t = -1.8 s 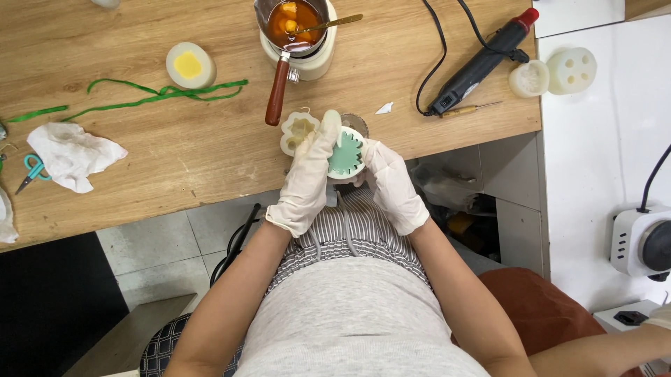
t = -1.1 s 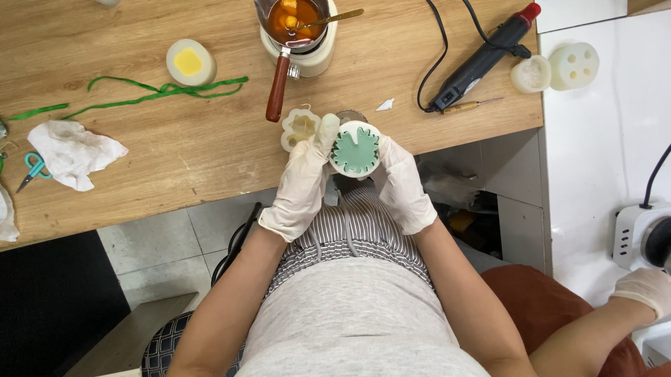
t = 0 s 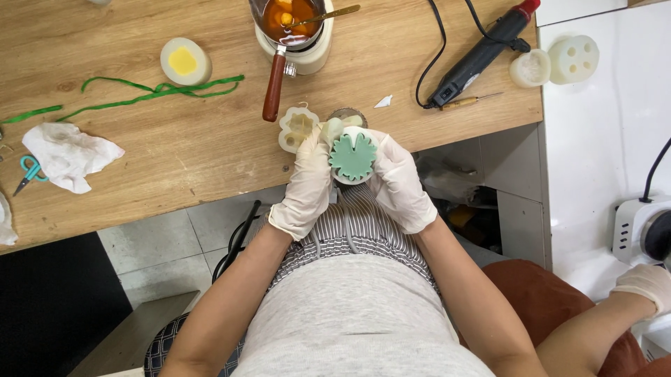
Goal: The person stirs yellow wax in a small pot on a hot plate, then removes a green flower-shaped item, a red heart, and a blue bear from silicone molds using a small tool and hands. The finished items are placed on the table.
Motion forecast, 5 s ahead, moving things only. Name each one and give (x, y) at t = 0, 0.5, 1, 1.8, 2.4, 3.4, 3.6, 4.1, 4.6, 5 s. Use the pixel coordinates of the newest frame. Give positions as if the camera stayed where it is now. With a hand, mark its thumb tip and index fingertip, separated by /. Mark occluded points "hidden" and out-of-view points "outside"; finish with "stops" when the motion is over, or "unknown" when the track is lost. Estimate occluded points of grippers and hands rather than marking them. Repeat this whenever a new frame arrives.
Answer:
green wax flower: (352, 157) (355, 172) (370, 165) (388, 172) (385, 158) (332, 144) (289, 142) (179, 153) (182, 115) (186, 136)
round white flower mold: (353, 154) (361, 158) (374, 158) (389, 155) (388, 158) (336, 130) (312, 128) (258, 124) (209, 120) (209, 120)
left hand: (328, 127)/(349, 125) (337, 133)/(365, 131) (357, 131)/(381, 132) (359, 144)/(362, 122) (257, 166)/(271, 107) (317, 139)/(330, 123) (253, 139)/(273, 126) (99, 160)/(155, 132) (102, 118)/(179, 103) (139, 114)/(153, 105)
right hand: (373, 146)/(354, 133) (371, 160)/(363, 148) (386, 157)/(382, 144) (404, 156)/(402, 147) (406, 149)/(399, 147) (323, 187)/(357, 110) (345, 163)/(362, 122) (348, 170)/(347, 159) (326, 178)/(324, 166) (319, 189)/(321, 174)

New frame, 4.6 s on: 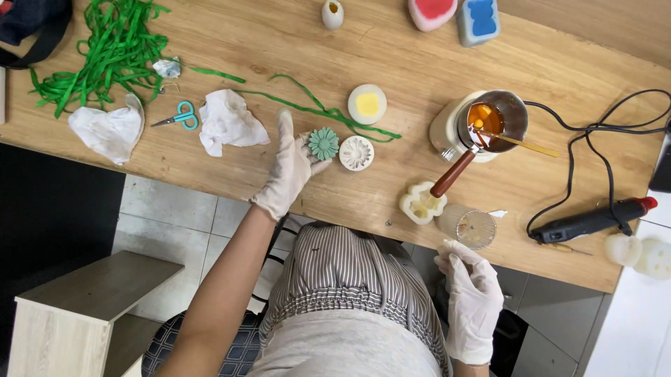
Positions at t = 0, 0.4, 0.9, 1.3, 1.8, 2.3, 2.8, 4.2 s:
green wax flower: (323, 143) (310, 160) (311, 166) (296, 171) stops
red wax heart: (433, 6) (433, 6) (433, 6) (433, 6) (433, 6) (433, 6) (410, 22) (535, 243)
pale pink heart mold: (433, 13) (433, 13) (433, 13) (433, 13) (433, 13) (433, 13) (410, 26) (534, 243)
left hand: (277, 123)/(318, 132) (299, 131)/(291, 121) (297, 138)/(299, 148) (351, 136)/(334, 95) (411, 117)/(392, 64) (424, 46)/outside (419, 43)/(397, 18) (497, 282)/(497, 202)
right hand: (454, 259)/(451, 246) (443, 265)/(445, 251) (415, 244)/(418, 228) (309, 245)/(316, 238) (361, 222)/(377, 229) (440, 163)/(418, 175) (556, 275)/(537, 270) (496, 243)/(497, 235)

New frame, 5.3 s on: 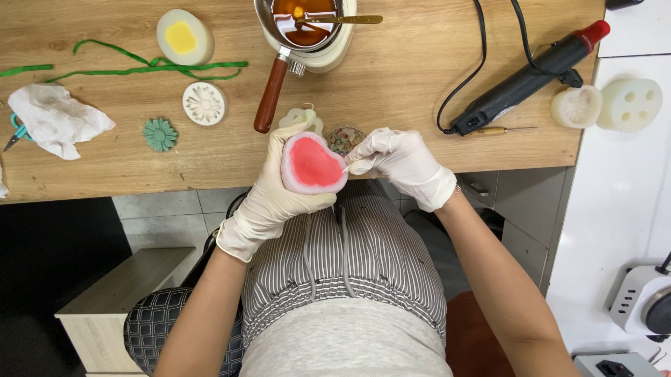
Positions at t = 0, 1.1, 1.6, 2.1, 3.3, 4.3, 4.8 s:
red wax heart: (313, 163) (292, 168) (290, 160) (300, 162) (327, 216) (326, 225) (323, 212)
pale pink heart mold: (313, 164) (292, 169) (290, 160) (300, 164) (328, 212) (328, 219) (328, 208)
left hand: (336, 206)/(311, 121) (326, 206)/(295, 121) (329, 187)/(279, 116) (332, 183)/(281, 120) (311, 167)/(324, 133) (300, 175)/(329, 170) (292, 162)/(316, 140)
right hand: (354, 171)/(352, 162) (340, 162)/(339, 156) (342, 162)/(341, 156) (372, 168)/(359, 154) (367, 163)/(348, 147) (378, 162)/(364, 169) (380, 163)/(352, 160)

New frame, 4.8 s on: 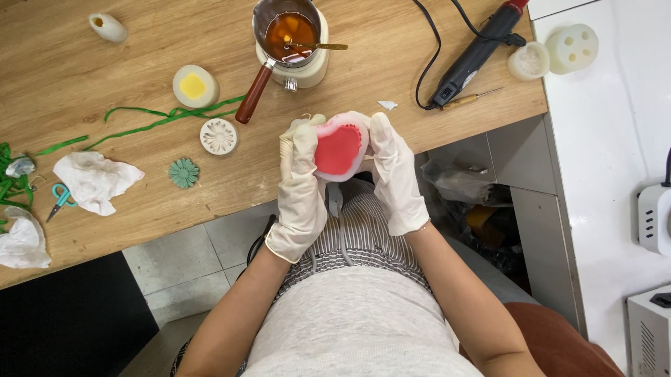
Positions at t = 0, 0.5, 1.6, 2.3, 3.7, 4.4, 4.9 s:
red wax heart: (339, 150) (345, 163) (344, 162) (349, 159) (345, 170) (336, 164) (326, 176)
pale pink heart mold: (342, 147) (339, 155) (340, 157) (352, 154) (352, 166) (353, 159) (347, 161)
left hand: (303, 136)/(318, 121) (335, 141)/(318, 129) (329, 141)/(331, 128) (332, 137)/(332, 124) (323, 143)/(337, 142) (312, 140)/(346, 136) (283, 151)/(332, 129)
right hand: (376, 123)/(352, 130) (357, 144)/(355, 132) (358, 144)/(350, 143) (381, 131)/(378, 144) (374, 135)/(368, 143) stops

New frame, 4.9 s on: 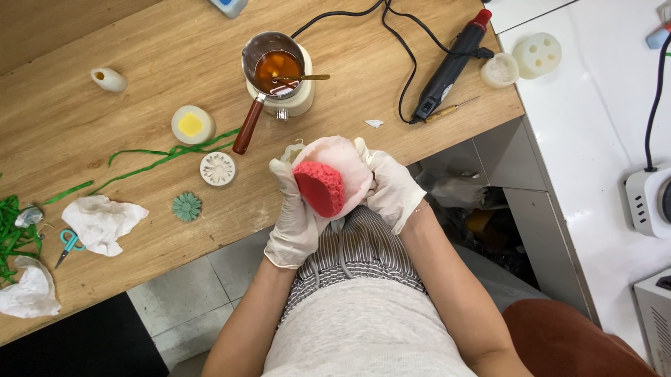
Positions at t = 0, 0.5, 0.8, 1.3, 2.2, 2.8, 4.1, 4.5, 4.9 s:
red wax heart: (319, 188) (327, 201) (335, 181) (330, 177) (312, 150) (303, 151) (153, 171) (174, 161) (159, 181)
pale pink heart mold: (338, 173) (341, 175) (350, 166) (346, 164) (410, 133) (382, 110) (373, 106) stops
left hand: (276, 166)/(320, 145) (271, 170)/(333, 146) (300, 146)/(335, 146) (298, 159)/(331, 145) (263, 133)/(316, 111) (249, 135)/(297, 107) (104, 172)/(144, 158) (147, 151)/(157, 146) (128, 133)/(120, 144)
right hand: (357, 145)/(355, 150) (363, 138)/(344, 148) (366, 148)/(366, 157) (364, 157)/(357, 170) (441, 117)/(432, 126) (397, 110)/(403, 115) (341, 150)/(344, 151) (190, 309)/(184, 314) outside

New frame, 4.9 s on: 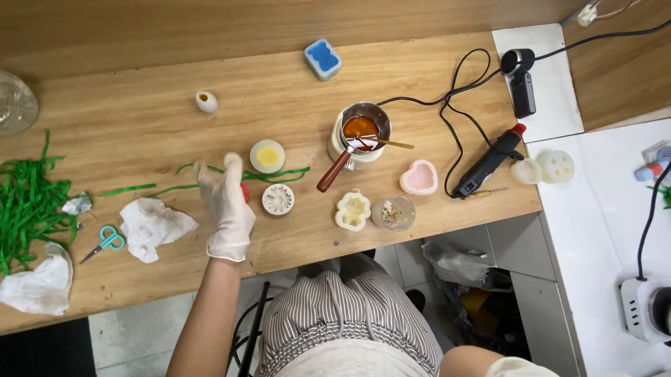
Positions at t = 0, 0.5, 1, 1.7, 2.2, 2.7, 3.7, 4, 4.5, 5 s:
silicone mold with blue bear: (323, 59) (323, 59) (311, 52) (415, 210) (433, 219) (433, 219) (425, 227) (356, 252) (285, 282) (331, 248)
left hand: (232, 158)/(203, 166) (335, 79)/(289, 41) (332, 71)/(296, 48) (439, 239)/(419, 166) (429, 199)/(425, 194) (441, 209)/(421, 195) (423, 223)/(400, 193) (342, 249)/(334, 231) (260, 278)/(266, 265) (318, 239)/(310, 213)
right hand: (428, 348)/(399, 343) (416, 226)/(402, 217) (449, 261)/(436, 250) (427, 201)/(415, 185) (435, 211)/(438, 192) (445, 211)/(437, 199) (451, 211)/(436, 214) (398, 198)/(382, 206) (339, 163)/(331, 166) (372, 208)/(352, 211)

